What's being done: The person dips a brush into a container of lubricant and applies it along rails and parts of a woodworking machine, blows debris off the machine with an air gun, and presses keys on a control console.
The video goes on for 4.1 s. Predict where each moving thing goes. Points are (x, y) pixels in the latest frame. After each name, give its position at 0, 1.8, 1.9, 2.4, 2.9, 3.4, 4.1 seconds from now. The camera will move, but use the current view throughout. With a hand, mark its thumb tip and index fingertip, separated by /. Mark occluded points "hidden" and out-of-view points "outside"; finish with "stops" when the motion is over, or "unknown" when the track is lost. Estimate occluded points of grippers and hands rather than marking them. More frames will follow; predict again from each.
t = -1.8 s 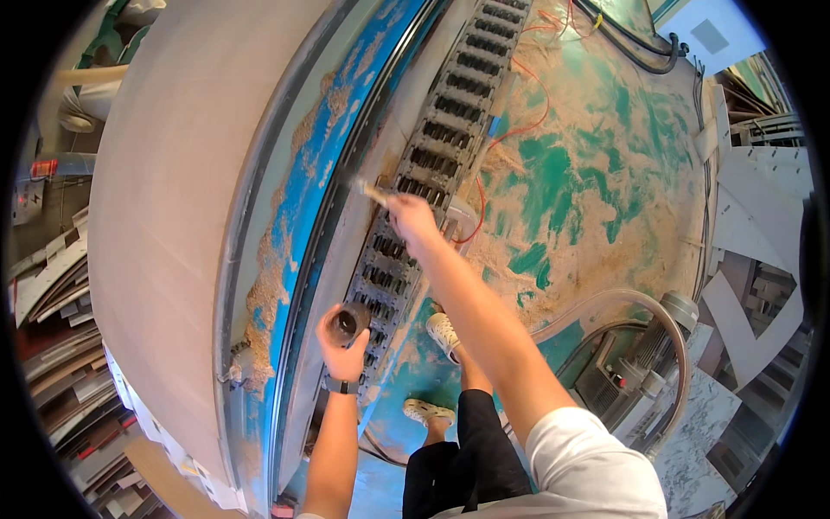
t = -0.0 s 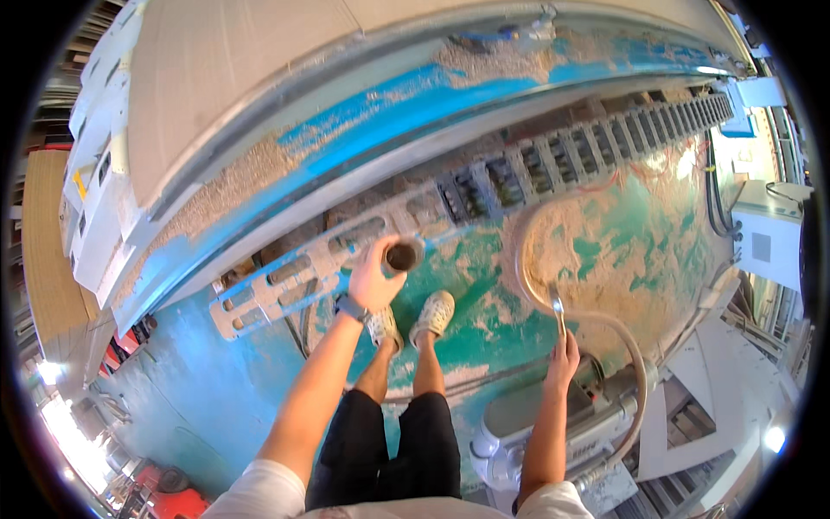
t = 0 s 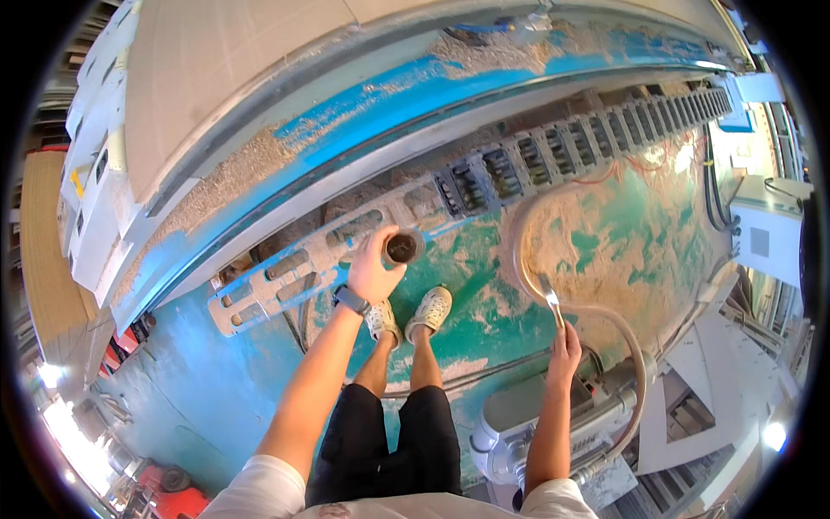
small clear jar of dark lubricant: (403, 247) (223, 362) (218, 378) (209, 362) (222, 317) (259, 276) (361, 260)
wooden-handled paintbrush: (554, 305) (240, 250) (202, 284) (207, 339) (222, 319) (320, 228) (542, 115)
left hand: (398, 265)/(389, 230) (234, 367)/(215, 356) (229, 383)/(213, 374) (216, 366)/(203, 362) (230, 323)/(212, 312) (277, 287)/(245, 268) (380, 270)/(341, 248)
right hand: (557, 327)/(557, 319) (242, 263)/(240, 259) (206, 295)/(205, 292) (208, 338)/(208, 332) (235, 322)/(235, 315) (333, 243)/(332, 234) (559, 136)/(554, 133)

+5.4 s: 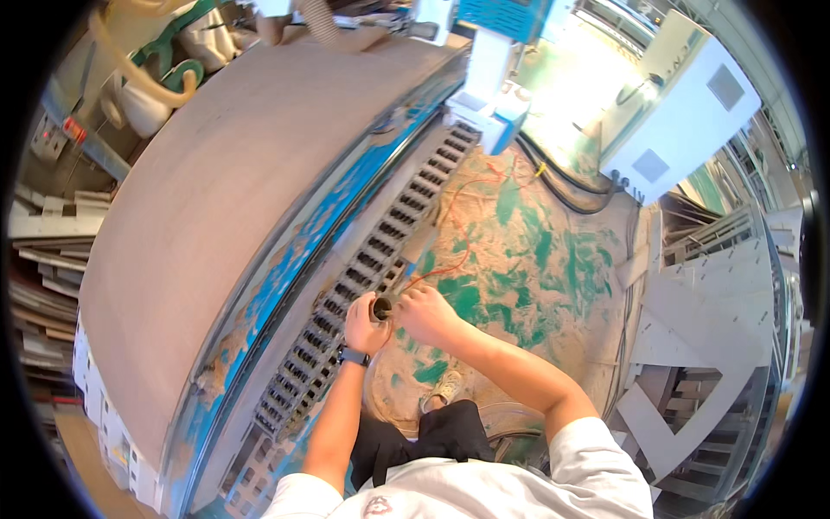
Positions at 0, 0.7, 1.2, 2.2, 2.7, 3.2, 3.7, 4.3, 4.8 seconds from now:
small clear jar of dark lubricant: (380, 309) (374, 115) (322, 86) (321, 132) stops
wooden-handled paintbrush: (394, 309) (406, 102) outside (366, 24) (373, 14) outside outside outside outside
left hand: (382, 319)/(371, 295) (388, 120)/(366, 107) (334, 88)/(311, 84) (332, 131)/(309, 132) stops
right hand: (408, 318)/(408, 312) (432, 104)/(429, 113) outside/(379, 4) (378, 15)/(380, 21) (378, 11)/(381, 16) outside outside outside outside

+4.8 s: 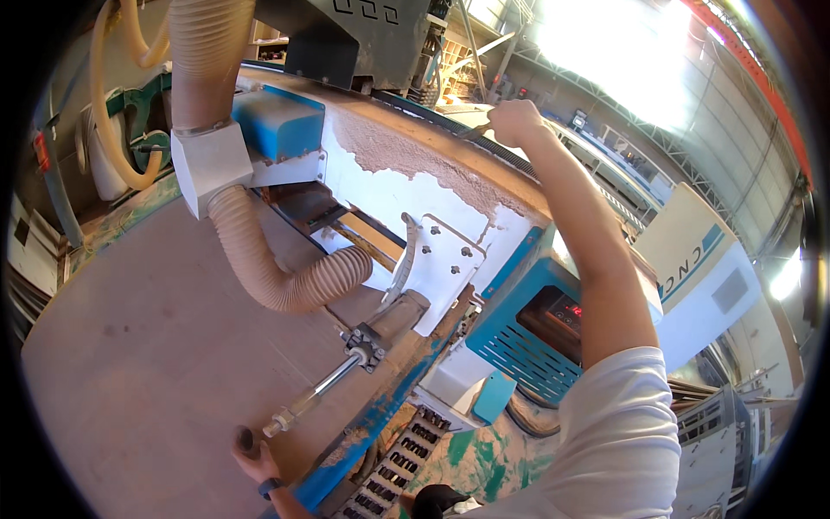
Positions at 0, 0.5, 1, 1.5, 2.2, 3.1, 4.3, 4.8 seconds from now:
small clear jar of dark lubricant: (246, 441) (245, 439) (241, 439) (240, 439) (243, 440) (241, 439) (585, 384) (595, 309)
wooden-handled paintbrush: (480, 128) (569, 145) (556, 155) (578, 177) (552, 114) (559, 165) (641, 363) (613, 302)
left hand: (261, 445)/(234, 436) (257, 445)/(232, 432) (255, 444)/(230, 433) (254, 444)/(230, 434) (258, 443)/(232, 434) (255, 440)/(229, 433) (589, 389)/(583, 373) (592, 313)/(595, 299)
right hand: (501, 127)/(502, 127) (580, 144)/(589, 146) (577, 157)/(579, 156) (603, 185)/(588, 175) (568, 118)/(565, 112) (568, 151)/(571, 150) (652, 368)/(649, 364) (619, 308)/(616, 303)

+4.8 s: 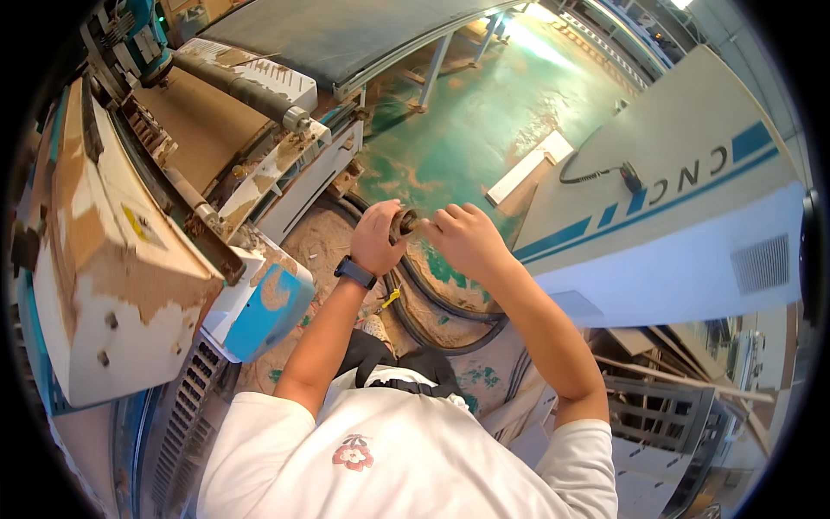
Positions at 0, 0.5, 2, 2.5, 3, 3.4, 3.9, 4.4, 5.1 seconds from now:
small clear jar of dark lubricant: (403, 224) (359, 94) (141, 125) (175, 147) (192, 155) (183, 154) (175, 106) (137, 119) (140, 125)
wooden-handled paintbrush: (420, 223) (389, 79) hidden (83, 64) (113, 81) (145, 98) (189, 57) (144, 82) (97, 73)
left hand: (400, 231)/(396, 205) (362, 108)/(346, 84) (158, 114)/(134, 128) (188, 135)/(166, 153) (204, 144)/(182, 164) (194, 143)/(170, 164) (185, 108)/(163, 111) (153, 109)/(133, 124) (154, 111)/(132, 131)
right hand: (442, 237)/(428, 225) (414, 74)/(413, 76) unknown

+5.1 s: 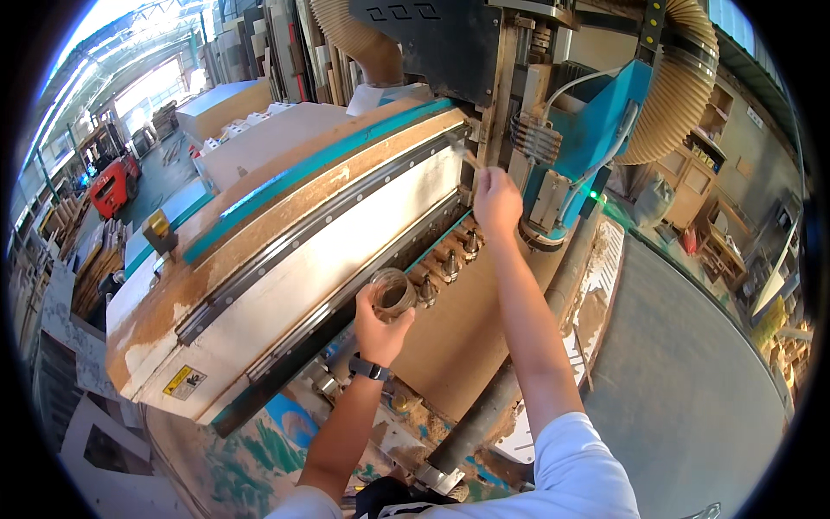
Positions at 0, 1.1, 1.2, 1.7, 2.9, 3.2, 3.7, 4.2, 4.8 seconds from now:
small clear jar of dark lubricant: (390, 293) (355, 369) (364, 366) (389, 295) (334, 400) (325, 404) (339, 375) (350, 329) (369, 354)
wooden-handled paintbrush: (469, 157) (379, 379) (385, 376) (422, 280) (321, 351) (336, 406) (355, 370) (415, 271) (456, 265)
left hand: (412, 305)/(383, 282) (363, 382)/(335, 360) (370, 380)/(344, 358) (397, 310)/(373, 288) (352, 411)/(322, 395) (339, 414)/(311, 400) (353, 378)/(326, 363) (368, 342)/(336, 325) (383, 369)/(355, 348)
right hand: (483, 171)/(489, 176) (401, 371)/(406, 362) (404, 370)/(409, 362) (450, 275)/(447, 279) (351, 355)/(354, 351) (366, 396)/(371, 391) (376, 367)/(380, 361) (437, 279)/(433, 285) (484, 280)/(478, 287)

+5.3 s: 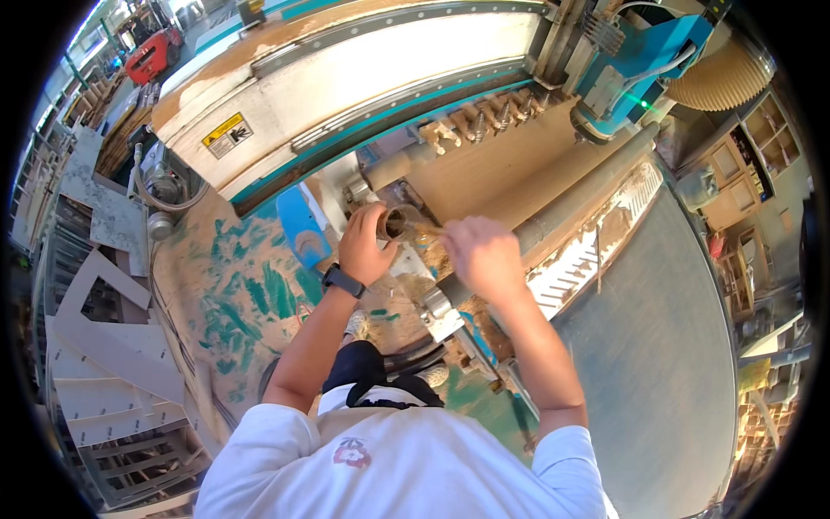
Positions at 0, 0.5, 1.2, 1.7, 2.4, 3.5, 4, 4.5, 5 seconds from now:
small clear jar of dark lubricant: (396, 224) (333, 302) (376, 298) (388, 273) (401, 331) (455, 349) (440, 340) (407, 328) (401, 340)
wooden-handled paintbrush: (427, 228) (338, 308) (388, 313) (414, 269) (488, 377) (471, 374) (488, 396) (444, 351) (411, 349)
left hand: (393, 238)/(384, 208) (324, 307)/(329, 286) (376, 305)/(379, 290) (390, 283)/(384, 266) (400, 340)/(400, 319) (448, 354)/(456, 340) (436, 351)/(443, 329) (405, 334)/(411, 316) (396, 339)/(406, 329)
right hand: (449, 239)/(455, 233) (345, 316)/(353, 317) (391, 327)/(390, 328) (410, 278)/(408, 279) (480, 386)/(478, 383) (468, 388)/(466, 386) (473, 402)/(476, 403) (442, 368)/(445, 367) (412, 360)/(414, 361)

